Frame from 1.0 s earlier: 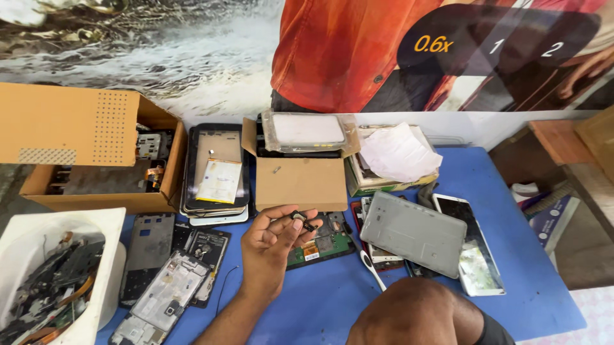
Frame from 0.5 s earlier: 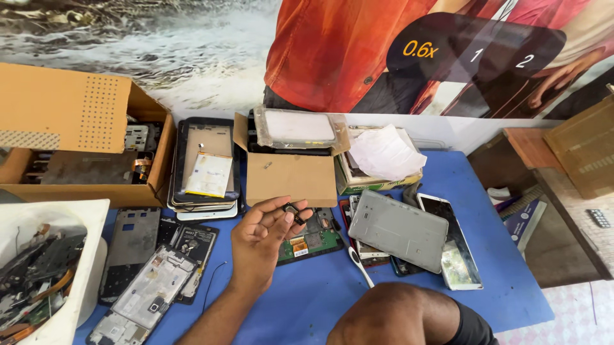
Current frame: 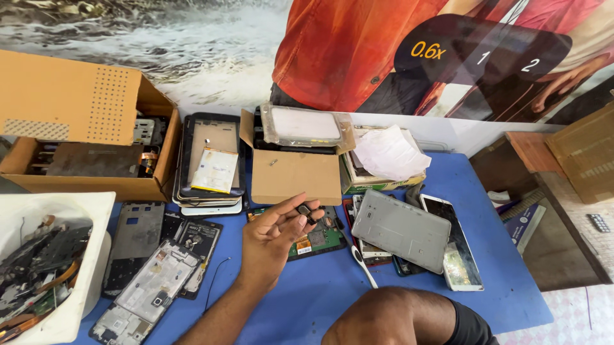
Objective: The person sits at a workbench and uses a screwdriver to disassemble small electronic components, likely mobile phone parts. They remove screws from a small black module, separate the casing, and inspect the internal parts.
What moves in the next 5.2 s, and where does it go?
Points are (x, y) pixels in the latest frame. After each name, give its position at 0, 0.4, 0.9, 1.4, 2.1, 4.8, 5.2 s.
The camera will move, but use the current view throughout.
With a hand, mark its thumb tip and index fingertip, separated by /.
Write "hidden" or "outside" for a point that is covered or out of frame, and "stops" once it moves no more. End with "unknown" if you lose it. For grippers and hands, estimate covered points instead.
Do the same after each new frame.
small black speaker module: (306, 214) (309, 214) (312, 213) (313, 214) (315, 216) (272, 223) (285, 225)
left hand: (302, 220)/(305, 195) (304, 221)/(306, 194) (313, 229)/(308, 191) (315, 232)/(309, 192) (317, 233)/(309, 192) (275, 232)/(267, 200) (285, 238)/(280, 203)

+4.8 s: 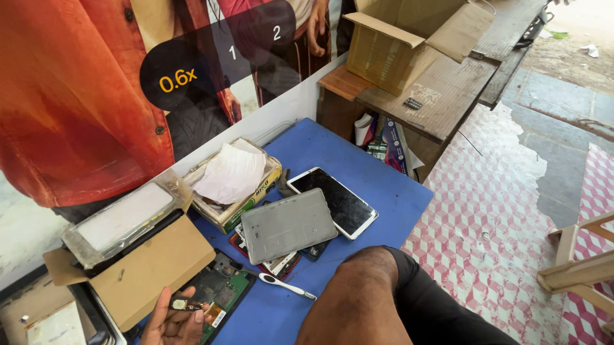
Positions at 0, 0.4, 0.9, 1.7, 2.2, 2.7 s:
small black speaker module: (187, 306) (191, 303) (191, 307) (186, 297) (195, 283) (212, 300)
green and black screwdriver: hidden hidden outside (250, 264) (228, 269) (239, 282)
left hand: (195, 312)/(166, 291) (199, 314)/(171, 289) (207, 310)/(179, 285) (186, 297)/(181, 295) (192, 298)/(191, 277) (213, 313)/(208, 293)
right hand: outside/(373, 337) outside/(371, 331) outside (230, 263)/(215, 254) (219, 294)/(204, 273) (223, 292)/(213, 287)

